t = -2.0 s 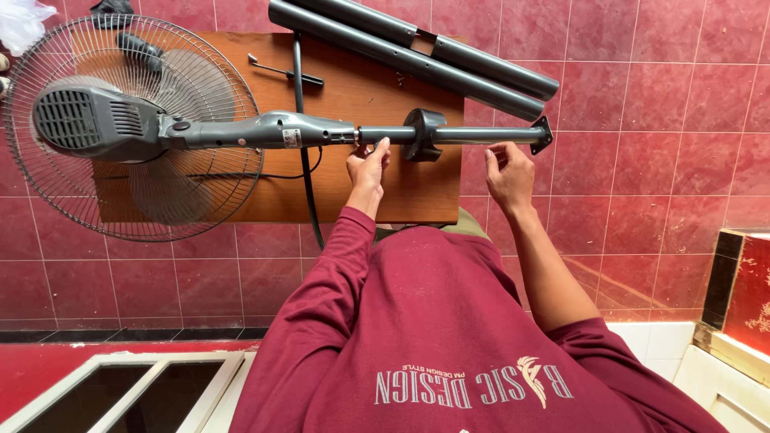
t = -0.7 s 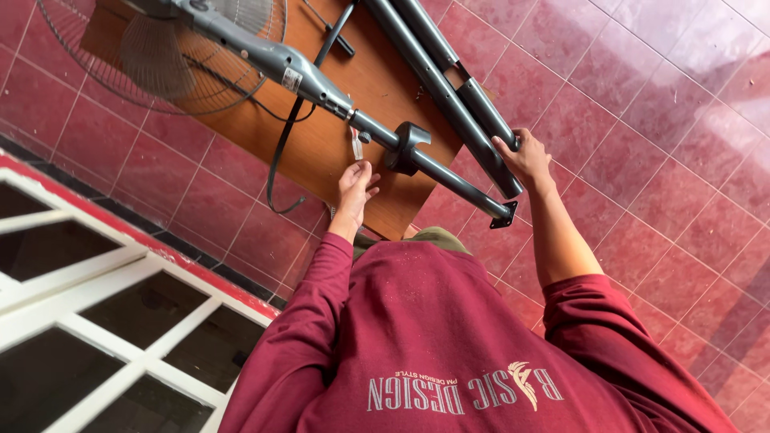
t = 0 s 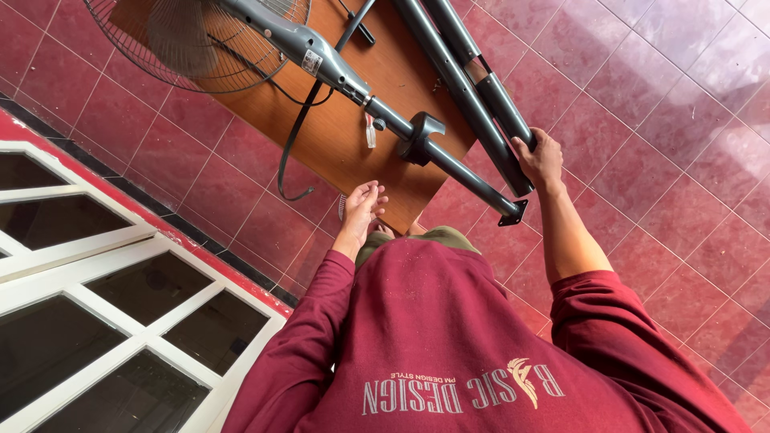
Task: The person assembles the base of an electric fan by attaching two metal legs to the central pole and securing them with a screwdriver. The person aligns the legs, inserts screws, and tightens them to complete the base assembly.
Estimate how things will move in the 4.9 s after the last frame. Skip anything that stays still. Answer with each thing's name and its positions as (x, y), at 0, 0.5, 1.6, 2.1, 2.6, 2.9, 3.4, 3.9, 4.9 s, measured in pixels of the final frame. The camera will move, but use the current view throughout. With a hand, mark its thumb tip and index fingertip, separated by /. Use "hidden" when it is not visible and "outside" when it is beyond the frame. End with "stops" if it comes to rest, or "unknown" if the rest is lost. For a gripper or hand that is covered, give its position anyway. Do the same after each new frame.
dark gray metal leg with open center notch: (478, 69) (509, 53) (502, 181) (538, 235) (550, 203) (563, 172) (590, 119) (592, 105) (551, 178)
dark gray metal leg with screw holes: (455, 82) (455, 82) (455, 82) (455, 82) (455, 82) (455, 82) (436, 75) (446, 74) (540, 156)
left hand: (375, 187)/(377, 184) (384, 197)/(386, 190) (481, 259)/(483, 235) (501, 289)/(509, 258) (498, 258)/(511, 225) (507, 197)/(503, 180) (511, 124)/(472, 142) (517, 144)/(487, 134) (479, 246)/(480, 223)
right hand: (514, 140)/(527, 131) (526, 150)/(534, 144) (529, 246)/(530, 231) (571, 239)/(559, 222) (567, 201)/(566, 196) (583, 171)/(570, 166) (616, 114)/(584, 117) (614, 94)/(585, 101) (598, 181)/(545, 186)

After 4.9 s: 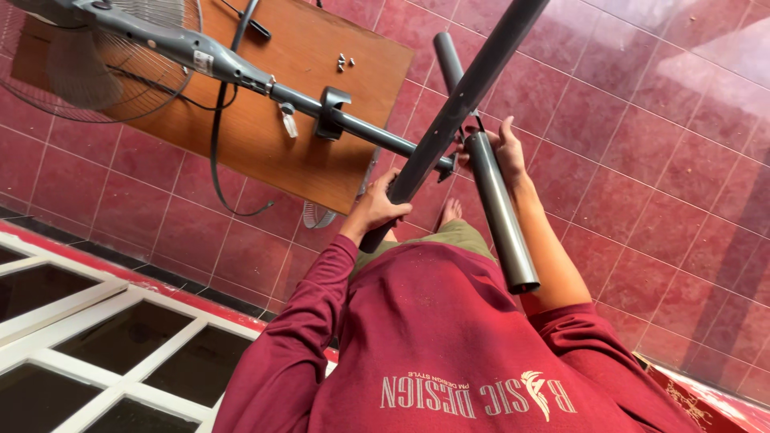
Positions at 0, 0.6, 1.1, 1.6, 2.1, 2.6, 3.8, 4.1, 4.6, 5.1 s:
dark gray metal leg with open center notch: (472, 125) (526, 179) (535, 192) (530, 199) (514, 202) (506, 192) (466, 176) stops
dark gray metal leg with screw holes: (458, 108) (536, 170) (541, 186) (537, 193) (513, 196) (507, 185) (462, 166) (460, 161) stops
left hand: (411, 205)/(408, 182) (448, 246)/(451, 219) (459, 261)/(463, 233) (450, 264)/(457, 232) (438, 261)/(447, 225) (443, 244)/(442, 206) (429, 198)/(431, 184) (439, 203)/(442, 190) stops
right hand: (513, 115)/(468, 134) (573, 158)/(511, 172) (597, 174)/(525, 179) (587, 178)/(516, 191) (550, 184)/(503, 188) (515, 176)/(493, 180) (481, 163)/(464, 176) (474, 161)/(460, 175) (475, 156)/(459, 172) (476, 150)/(462, 176)

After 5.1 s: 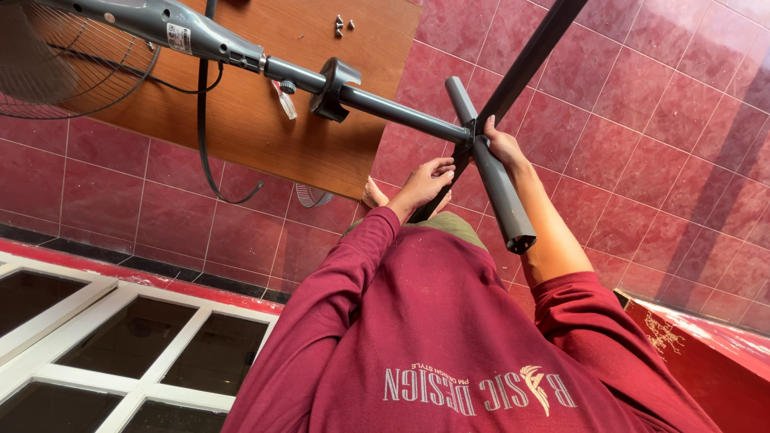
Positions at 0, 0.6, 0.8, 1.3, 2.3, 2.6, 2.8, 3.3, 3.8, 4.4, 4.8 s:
dark gray metal leg with open center notch: (476, 141) (477, 140) (479, 141) (482, 143) (469, 143) (470, 144) (471, 147) (473, 149) (461, 143) (451, 155) (449, 160)
dark gray metal leg with screw holes: (478, 130) (478, 128) (477, 130) (480, 126) (466, 128) (469, 131) (471, 134) (465, 150) (454, 143) stops
left hand: (451, 174)/(452, 159) (449, 164)/(452, 151) (452, 164)/(455, 152) (461, 158)/(473, 167) (455, 135)/(470, 133) (460, 141)/(475, 135) (456, 142)/(470, 133) (479, 153)/(465, 147) (492, 151)/(457, 149) (449, 163)/(438, 160) (447, 179)/(442, 165)
right hand: (489, 116)/(473, 144) (484, 114)/(470, 140) (488, 115)/(472, 144) (478, 113)/(471, 143) (460, 128)/(463, 142) (467, 134)/(475, 145) (494, 120)/(493, 129) (430, 134)/(418, 117) (434, 146)/(421, 134) (440, 151)/(423, 144) (443, 155)/(425, 146)

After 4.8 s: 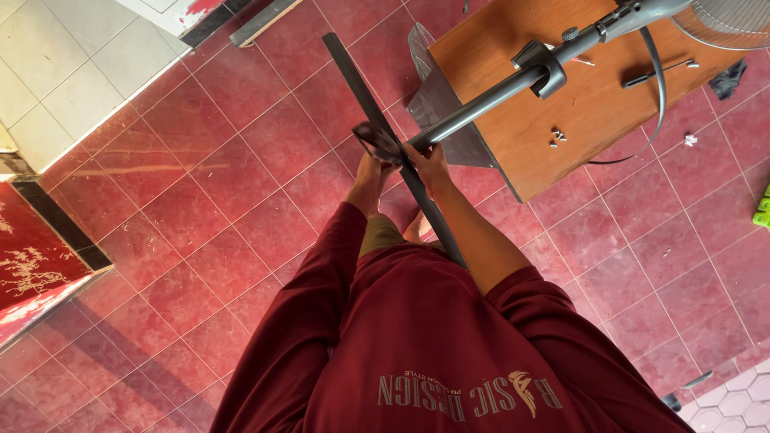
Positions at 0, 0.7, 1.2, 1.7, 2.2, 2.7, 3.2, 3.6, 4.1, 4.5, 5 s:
dark gray metal leg with open center notch: (392, 153) (386, 138) (381, 129) (375, 118) (375, 113) (375, 122) (376, 129) (375, 129) (376, 132) (363, 150) (368, 136)
dark gray metal leg with screw holes: (402, 161) (401, 157) (392, 143) (385, 129) (384, 131) (382, 128) (385, 138) (385, 135) (385, 138) (369, 156) (375, 145)
left hand: (378, 141)/(389, 146) (392, 159)/(391, 147) (401, 135)/(377, 124) (396, 120)/(381, 113) (404, 134)/(377, 106) (404, 135)/(377, 114) (400, 147)/(379, 129) (401, 142)/(375, 125) (401, 146)/(376, 130) (382, 162)/(360, 147) (391, 150)/(365, 136)
right hand: (405, 147)/(417, 141) (402, 137)/(415, 131) (395, 127)/(413, 119) (392, 112)/(410, 105) (388, 109)/(398, 103) (389, 112)/(397, 109) (400, 117)/(401, 114) stops

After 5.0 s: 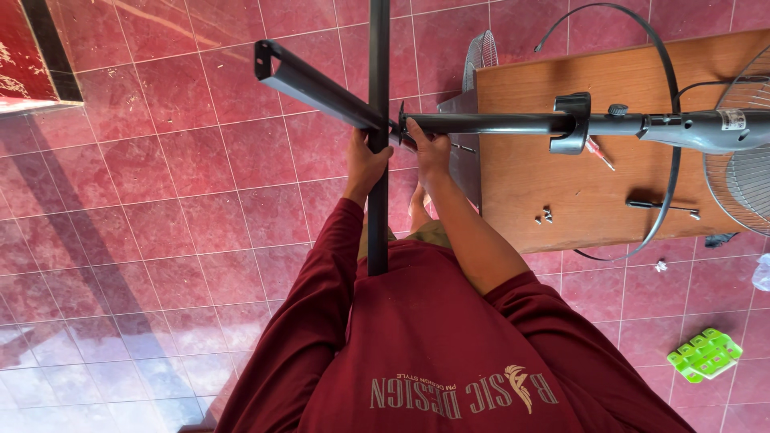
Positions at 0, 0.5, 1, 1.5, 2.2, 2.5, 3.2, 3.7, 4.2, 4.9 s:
dark gray metal leg with open center notch: (375, 123) (380, 122) (387, 119) (387, 115) (388, 115) (385, 117) (387, 136) (389, 159) (390, 155) (390, 134)
dark gray metal leg with screw holes: (378, 135) (385, 132) (389, 129) (390, 126) (391, 124) (388, 124) (391, 139) (391, 164) (394, 160) (394, 140)
small silver screw: (538, 220) (538, 220) (538, 220) (538, 220) (538, 220) (538, 220) (538, 220) (538, 220) (536, 219) (468, 172)
left hand: (390, 147)/(373, 121) (396, 144)/(383, 118) (400, 140)/(385, 108) (403, 129)/(383, 101) (403, 125)/(374, 96) (399, 129)/(379, 102) (401, 147)/(380, 125) (402, 170)/(382, 142) (402, 168)/(372, 131) (403, 148)/(383, 117)
right hand: (410, 121)/(412, 121) (424, 118)/(416, 122) (404, 121)/(412, 118) (402, 118)/(414, 114) (405, 125)/(410, 120) (450, 170)/(458, 161) (520, 217)/(539, 213) (521, 225)/(541, 221) (529, 225)/(541, 224) (494, 187)/(498, 185)

